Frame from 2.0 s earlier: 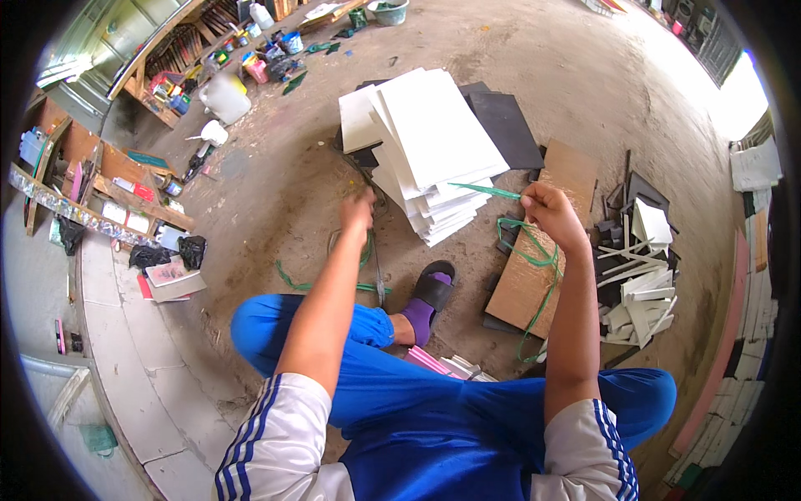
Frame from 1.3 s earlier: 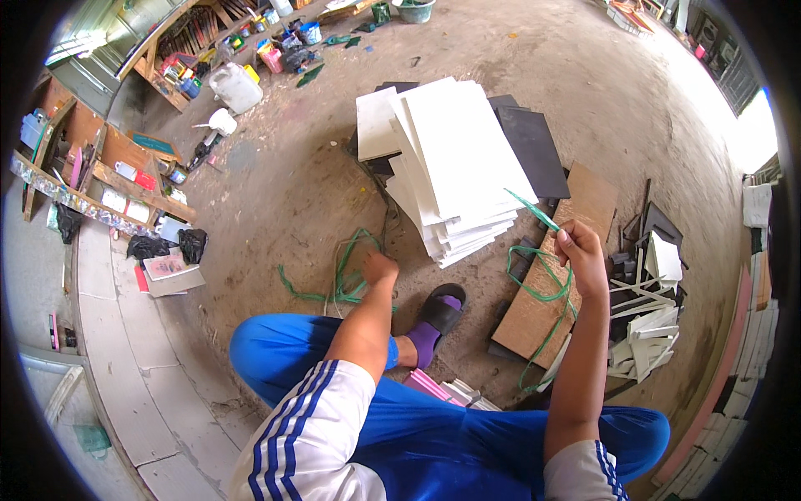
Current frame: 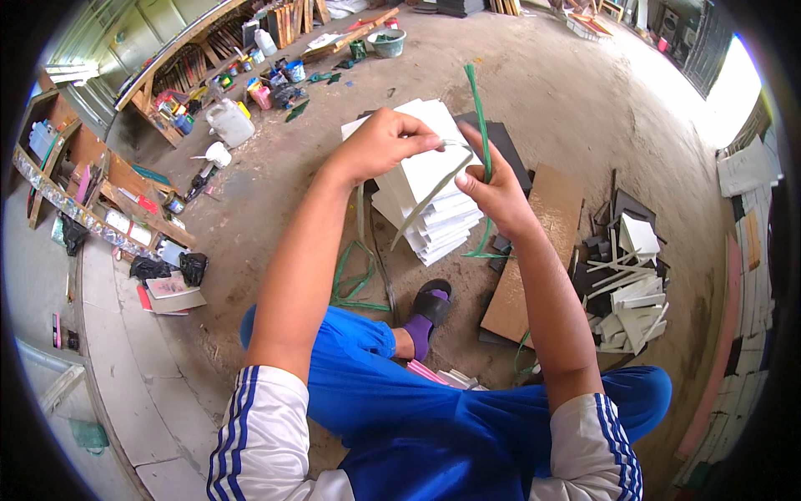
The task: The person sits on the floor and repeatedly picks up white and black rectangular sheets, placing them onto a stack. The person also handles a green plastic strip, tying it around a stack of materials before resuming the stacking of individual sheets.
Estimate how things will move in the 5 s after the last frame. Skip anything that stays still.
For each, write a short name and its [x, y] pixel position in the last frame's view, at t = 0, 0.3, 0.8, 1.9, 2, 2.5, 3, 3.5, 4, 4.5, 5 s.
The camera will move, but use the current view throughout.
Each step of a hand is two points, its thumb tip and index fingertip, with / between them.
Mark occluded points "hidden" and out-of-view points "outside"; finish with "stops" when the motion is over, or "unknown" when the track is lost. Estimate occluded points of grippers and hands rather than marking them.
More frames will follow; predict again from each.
green plastic strap: [487, 169] [555, 231] [542, 258] [545, 276] [540, 285] [533, 272] [533, 272] [542, 266] [553, 287] [555, 292] [527, 302]
pale gray-green plastic strap: [432, 190] [481, 156] [532, 247] [537, 272] [527, 275] [531, 255] [531, 255] [541, 272] [567, 274] [592, 272] [608, 274]
left hand: [434, 146]/[433, 148] [415, 160]/[412, 166] [499, 160]/[515, 224] [507, 159]/[520, 178] [505, 163]/[516, 183] [502, 211]/[495, 231] [520, 206]/[518, 227] [555, 214]/[551, 217] [565, 250]/[560, 256] [567, 256]/[564, 258] [546, 216]/[558, 219]
right hand: [453, 174]/[456, 157] [564, 165]/[561, 176] [539, 238]/[539, 244] [576, 260]/[570, 262] [541, 282]/[538, 286] [539, 274]/[541, 270] [557, 281]/[561, 279] [540, 255]/[544, 254] [581, 225]/[578, 227] [598, 226]/[593, 230] [551, 233]/[553, 232]

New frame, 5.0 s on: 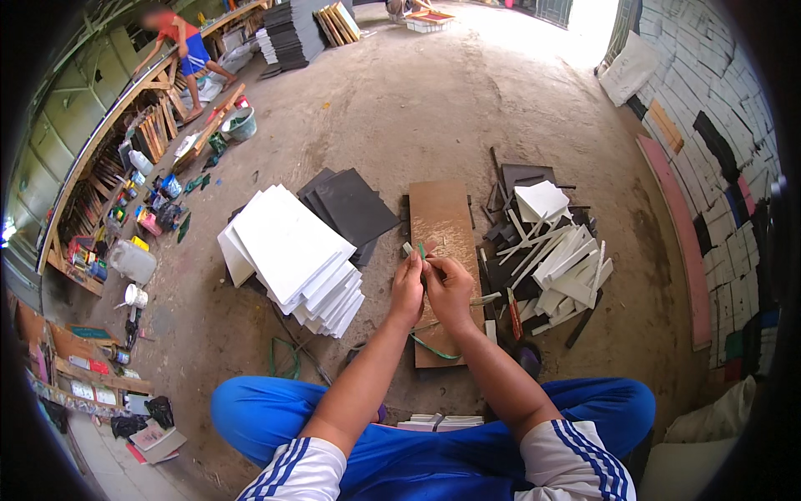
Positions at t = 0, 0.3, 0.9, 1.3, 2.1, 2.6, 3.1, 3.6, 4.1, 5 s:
green plastic strap: [428, 344] [427, 345] [452, 316] [458, 324] [453, 319] [455, 322] [428, 344] [426, 348] [434, 329] [442, 321]
pale gray-green plastic strap: [482, 299] [484, 296] [472, 324] [436, 329] [440, 330] [443, 324] [437, 327] [430, 330] stops
left hand: [413, 251]/[431, 244] [416, 254]/[436, 245] [422, 253]/[430, 274] [439, 260]/[442, 281] [443, 241]/[447, 248] [440, 248]/[442, 274] [432, 275]/[433, 278] [437, 263]/[441, 261] [430, 265]/[431, 262] [423, 261]/[427, 265]
right hand: [426, 266]/[429, 263] [428, 268]/[430, 262] [436, 260]/[436, 245] [448, 256]/[452, 264] [449, 243]/[445, 243] [447, 265]/[449, 259] [436, 269]/[440, 265] [443, 261]/[446, 260] [438, 259]/[435, 263] [429, 269]/[429, 270]

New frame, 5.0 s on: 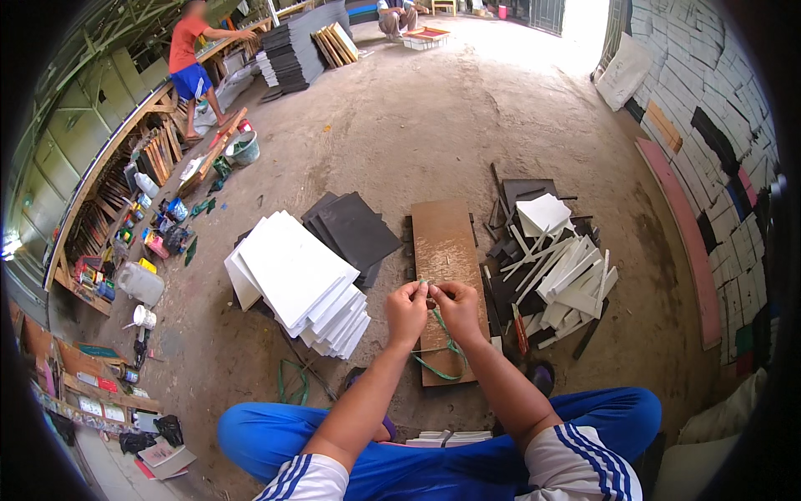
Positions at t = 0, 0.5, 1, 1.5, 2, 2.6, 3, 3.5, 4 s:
green plastic strap: [446, 341] [449, 341] [443, 345] [450, 338] [448, 336] [451, 340] [453, 339] [461, 320] [421, 298]
pale gray-green plastic strap: [429, 351] [430, 349] [427, 351] [431, 351] [433, 350] [463, 329] [463, 319] [469, 272] [506, 290]
left hand: [425, 282]/[429, 286] [423, 280]/[426, 282] [435, 285]/[434, 276] [420, 275]/[426, 282] [412, 271]/[414, 274] [437, 281]/[441, 300] [435, 292]/[433, 312] [467, 292]/[460, 297] [424, 192]/[434, 209]
right hand: [432, 290]/[431, 290] [435, 286]/[436, 288] [441, 278]/[440, 283] [433, 287]/[435, 287] [442, 284]/[446, 279] [450, 279]/[456, 274] [447, 274]/[452, 270] [495, 211]/[480, 220] [504, 189]/[508, 181]

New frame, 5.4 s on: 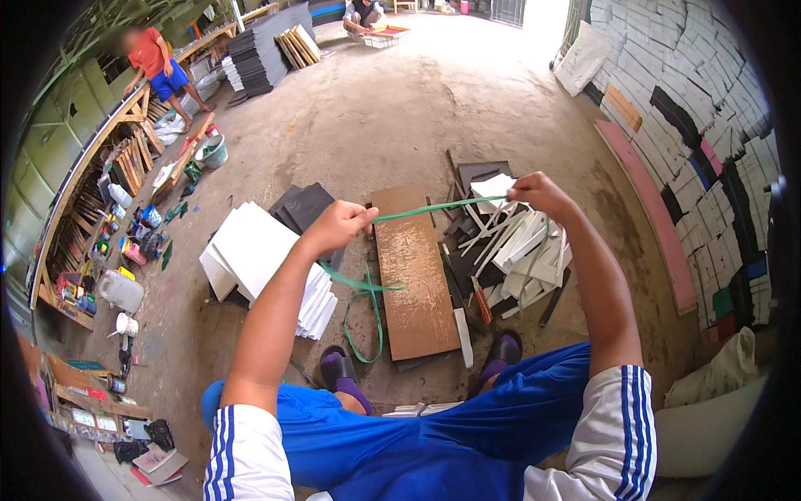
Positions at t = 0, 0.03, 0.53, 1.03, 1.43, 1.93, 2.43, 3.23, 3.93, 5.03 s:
green plastic strap: [369, 225] [376, 220] [453, 247] [439, 248] [432, 277] [444, 290] [436, 305] [447, 284] stops
pale gray-green plastic strap: [547, 238] [558, 244] hidden hidden hidden hidden hidden [588, 310] stops
left hand: [383, 213]/[371, 230] [375, 214]/[363, 233] [404, 242]/[395, 252] [363, 273]/[354, 287] [285, 316]/[277, 328] [332, 340]/[326, 345] [298, 359]/[297, 361] [396, 326]/[384, 323] [406, 357]/[395, 365] [370, 388]/[351, 392]
right hand: [507, 192]/[509, 197] [517, 190]/[519, 195] [495, 230]/[501, 213] [520, 219]/[524, 226] [558, 230]/[568, 227] [529, 264]/[535, 266] [508, 296]/[513, 294] [460, 311]/[461, 307] [423, 345]/[426, 337] [419, 345]/[422, 334]

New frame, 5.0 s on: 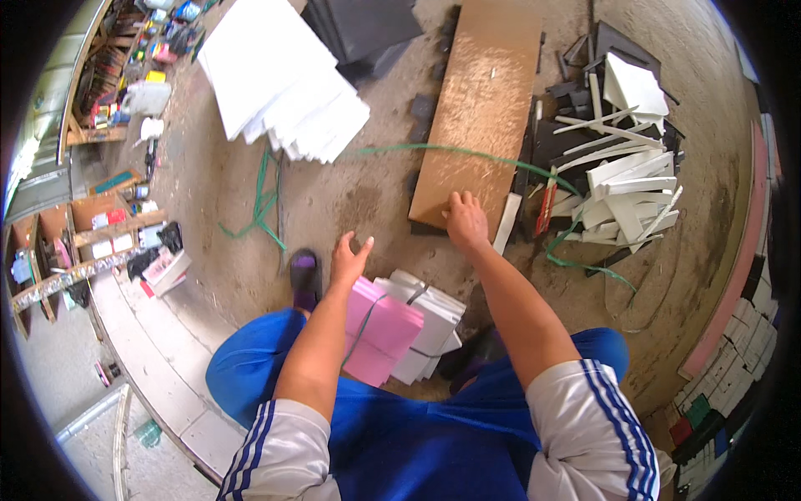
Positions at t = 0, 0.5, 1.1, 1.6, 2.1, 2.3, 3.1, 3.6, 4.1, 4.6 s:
green plastic strap: [501, 159] [501, 159] [501, 159] [501, 159] [501, 159] [501, 159] [501, 159] [510, 159] [525, 160] [525, 160]
brown wooden board: [482, 110] [482, 110] [482, 110] [482, 110] [482, 110] [485, 113] [483, 126] stops
tied bundle of pink sheets: [376, 332] [382, 339] [397, 356] [404, 343] stops
tied bundle of white sheets: [425, 319] [419, 301] [418, 311] stops
white foam offcut strip: [507, 223] [507, 223] [507, 223] [507, 223] [507, 223] [507, 223] [507, 223] [507, 223] [550, 184] [621, 129]
left hand: [370, 240]/[351, 233] [380, 289]/[370, 285] [385, 320]/[373, 319] [377, 281]/[362, 269] [431, 154]/[416, 134] [430, 169]/[411, 166] [432, 195]/[421, 178] [394, 166]/[393, 159] [423, 185]/[416, 155] [458, 201]/[444, 170]
right hand: [446, 212]/[456, 200] [463, 294]/[467, 306] [442, 320]/[456, 320] [439, 281]/[460, 278] [528, 181]/[535, 171] [508, 197]/[519, 194] [502, 207]/[514, 198] [537, 190]/[542, 175] [588, 184]/[587, 195] [533, 203]/[533, 208]

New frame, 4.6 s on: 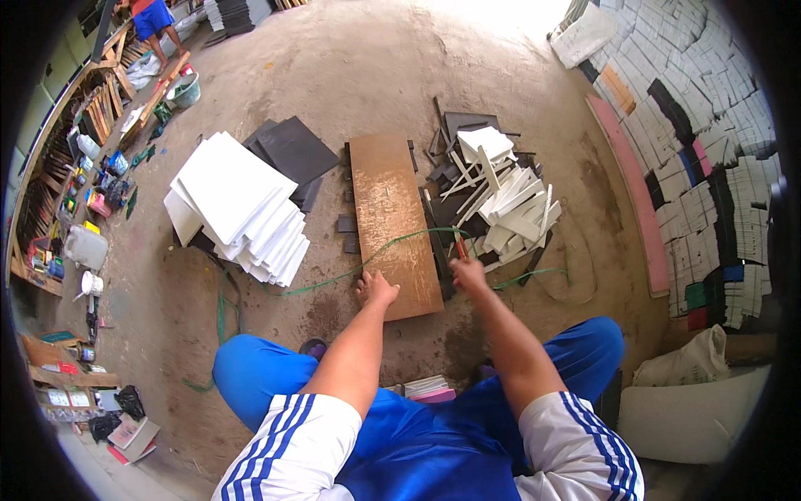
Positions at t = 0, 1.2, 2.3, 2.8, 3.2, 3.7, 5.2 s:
green plastic strap: [432, 230] [419, 227] [421, 256] stops
white rectangular sheet: [228, 185] [228, 185] [227, 184] [246, 161] [366, 183] [397, 265] [376, 244]
left hand: [397, 287]/[375, 271] [342, 288]/[336, 285] [227, 226]/[217, 232] [260, 229]/[245, 222] [350, 208]/[332, 184] [381, 285]/[369, 268] [212, 246]/[216, 242]
right hand: [451, 260]/[453, 265] [473, 259]/[476, 259] [275, 182]/[288, 171] [304, 179]/[307, 161] [409, 221]/[415, 194] [419, 288]/[428, 275] [238, 205]/[251, 189]

